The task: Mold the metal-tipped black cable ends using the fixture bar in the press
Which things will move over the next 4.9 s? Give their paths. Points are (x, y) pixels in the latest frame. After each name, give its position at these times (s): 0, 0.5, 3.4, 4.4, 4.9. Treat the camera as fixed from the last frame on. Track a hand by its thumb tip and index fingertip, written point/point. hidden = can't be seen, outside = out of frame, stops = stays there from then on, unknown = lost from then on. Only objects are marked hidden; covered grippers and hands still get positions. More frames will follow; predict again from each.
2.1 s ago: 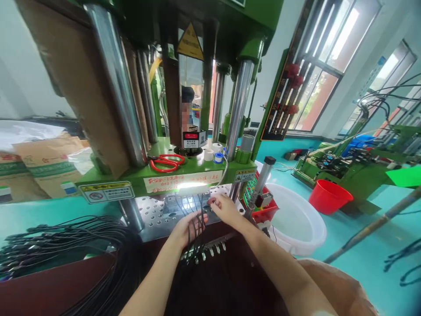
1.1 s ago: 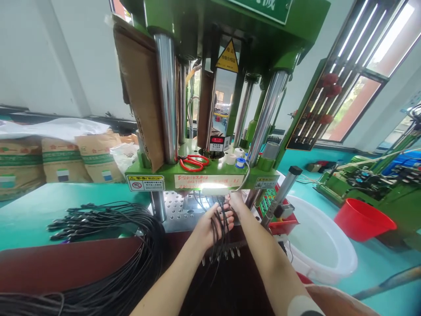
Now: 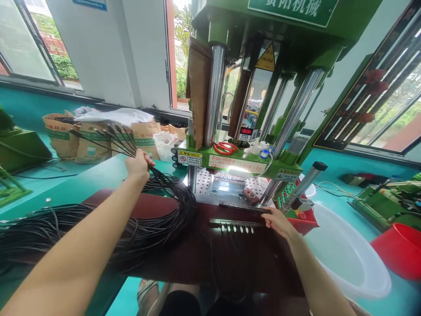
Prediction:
metal fixture bar: (235, 223) (234, 225) (231, 183) hidden hidden
small bunch of metal-tipped black cables: (230, 259) (230, 259) (230, 215) stops
right hand: (263, 214)/(262, 210) (264, 227)/(254, 219) (239, 181)/(238, 181) (233, 183)/(232, 183) (233, 180)/(230, 181)

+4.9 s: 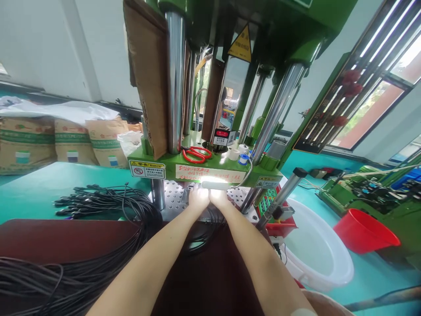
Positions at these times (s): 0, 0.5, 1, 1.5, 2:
left hand: (207, 191)/(208, 191) (208, 197)/(206, 195) (205, 195)/(203, 190) (207, 192)/(203, 187) (210, 251)/(216, 236)
right hand: (211, 188)/(207, 188) (209, 197)/(209, 193) (213, 196)/(214, 192) stops

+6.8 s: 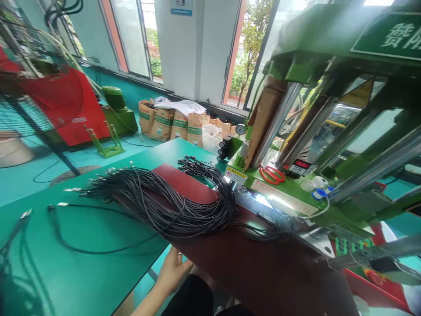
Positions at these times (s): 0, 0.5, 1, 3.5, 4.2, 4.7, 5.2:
large bundle of black cables: (184, 218) (184, 218) (184, 218) (184, 218) (190, 209) (179, 213) (182, 215)
single black cable: (99, 252) (99, 252) (117, 189) (106, 219) hidden hidden hidden
left hand: (198, 255)/(191, 243) (126, 241)/(130, 234) (128, 187)/(139, 192) (101, 202)/(90, 212) (113, 194)/(116, 195) (114, 183)/(117, 189) (106, 190)/(108, 195)

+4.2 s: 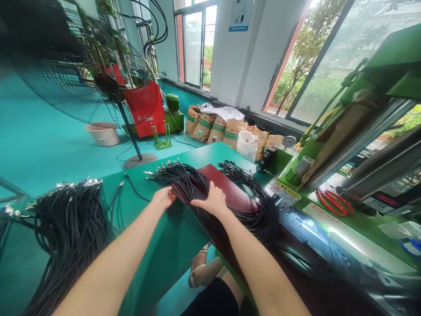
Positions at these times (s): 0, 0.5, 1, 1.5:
large bundle of black cables: (230, 215) (221, 217) (225, 219) (226, 216)
left hand: (171, 184)/(172, 185) (174, 176)/(175, 181) (170, 180)/(170, 185) (177, 196)/(183, 201)
right hand: (192, 203)/(213, 182) (187, 214)/(202, 188) (198, 206)/(197, 193) (195, 212)/(194, 195)

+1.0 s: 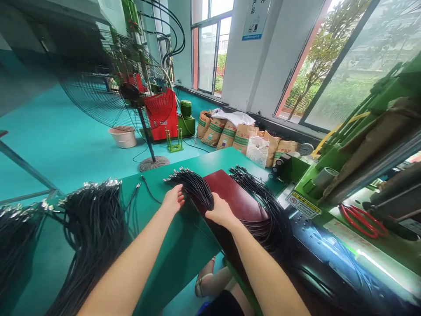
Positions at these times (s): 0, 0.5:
left hand: (182, 185)/(182, 190) (189, 201)/(194, 207)

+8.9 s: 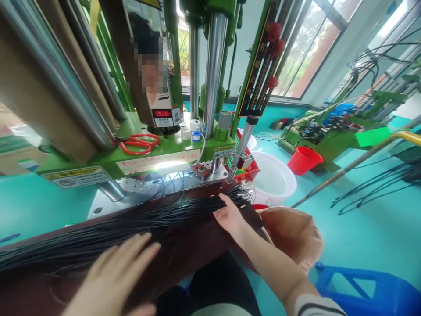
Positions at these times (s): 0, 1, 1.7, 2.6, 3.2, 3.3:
large bundle of black cables: (125, 230) (135, 228) (122, 235) (133, 233) stops
few metal-tipped black cables: hidden hidden hidden (216, 229) (220, 215) (219, 215)
left hand: (141, 293)/(154, 247) (196, 214)/(199, 207) (199, 216)/(201, 218) (195, 255)/(195, 258) (199, 212)/(202, 215) (196, 210)/(201, 211)
right hand: (220, 196)/(221, 195) (240, 211)/(236, 212) (240, 205)/(233, 202) (221, 199)/(210, 202) (240, 200)/(234, 201) (240, 200)/(233, 203)

